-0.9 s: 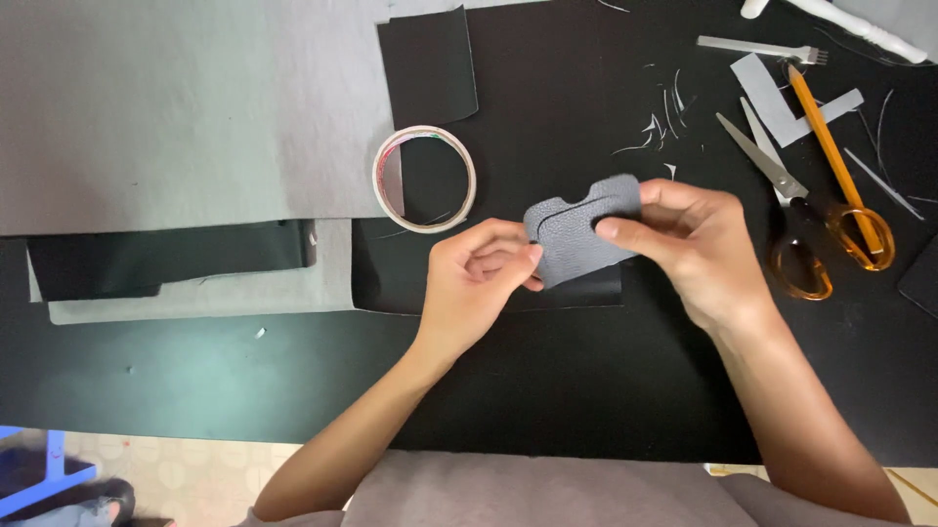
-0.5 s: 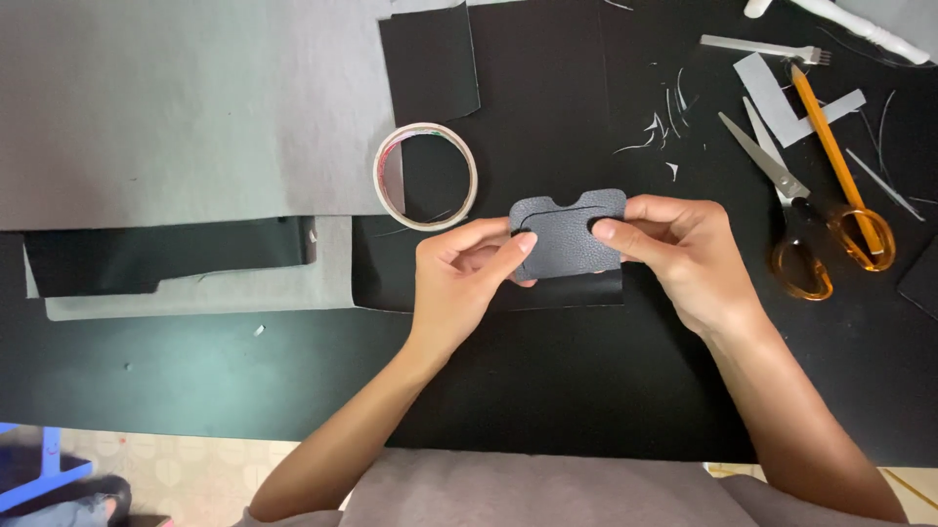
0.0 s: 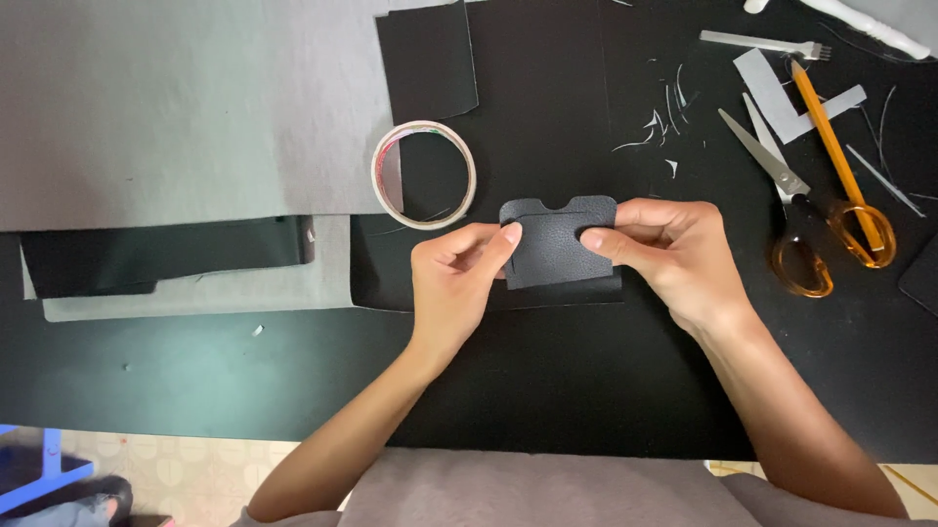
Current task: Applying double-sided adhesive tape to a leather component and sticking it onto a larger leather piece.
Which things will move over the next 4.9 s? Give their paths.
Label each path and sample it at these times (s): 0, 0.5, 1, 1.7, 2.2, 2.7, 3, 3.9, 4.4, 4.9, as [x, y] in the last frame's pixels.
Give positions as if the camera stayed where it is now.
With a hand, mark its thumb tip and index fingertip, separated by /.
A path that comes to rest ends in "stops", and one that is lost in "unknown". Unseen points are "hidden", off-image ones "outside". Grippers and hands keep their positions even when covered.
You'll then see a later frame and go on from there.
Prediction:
dark leather card holder pieces: [558, 242] [557, 228] [558, 228] [555, 221] [557, 241] [569, 265] [570, 254] stops
left hand: [516, 236]/[519, 238] [524, 241]/[523, 233] [520, 249]/[518, 232] [505, 232]/[512, 224] [522, 245]/[518, 241] [536, 264]/[535, 258] [531, 253]/[544, 220] [531, 308]/[545, 273] [579, 265]/[573, 215] [540, 289]/[543, 246]
right hand: [594, 239]/[592, 236] [606, 212]/[593, 234] [594, 229]/[589, 238] [631, 192]/[588, 229] [588, 234]/[597, 258] [585, 235]/[587, 249] [589, 205]/[601, 167] [602, 288]/[589, 261] stops

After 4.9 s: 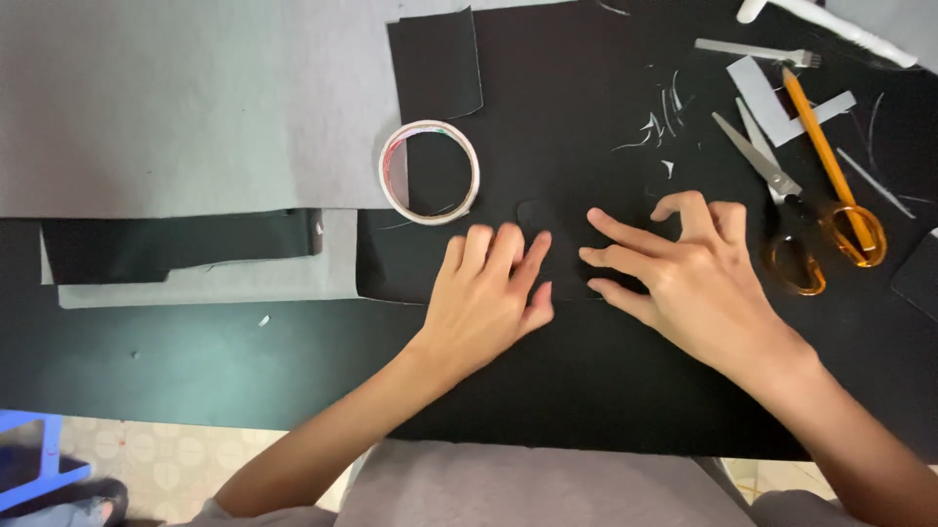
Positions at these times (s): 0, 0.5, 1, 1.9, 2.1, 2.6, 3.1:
dark leather card holder pieces: [569, 244] [569, 244] [569, 244] [585, 255] [575, 256] [537, 275] [494, 337]
left hand: [540, 281]/[543, 238] [527, 281]/[537, 251] [552, 250]/[574, 214] [551, 305]/[556, 279] [566, 323]/[568, 292] [532, 302]/[536, 288] [497, 390]/[508, 357]
right hand: [594, 278]/[587, 253] [595, 280]/[590, 255] [586, 305]/[585, 257] [592, 291]/[585, 248] [614, 273]/[610, 239] [570, 293]/[571, 280] [537, 279]/[541, 251]

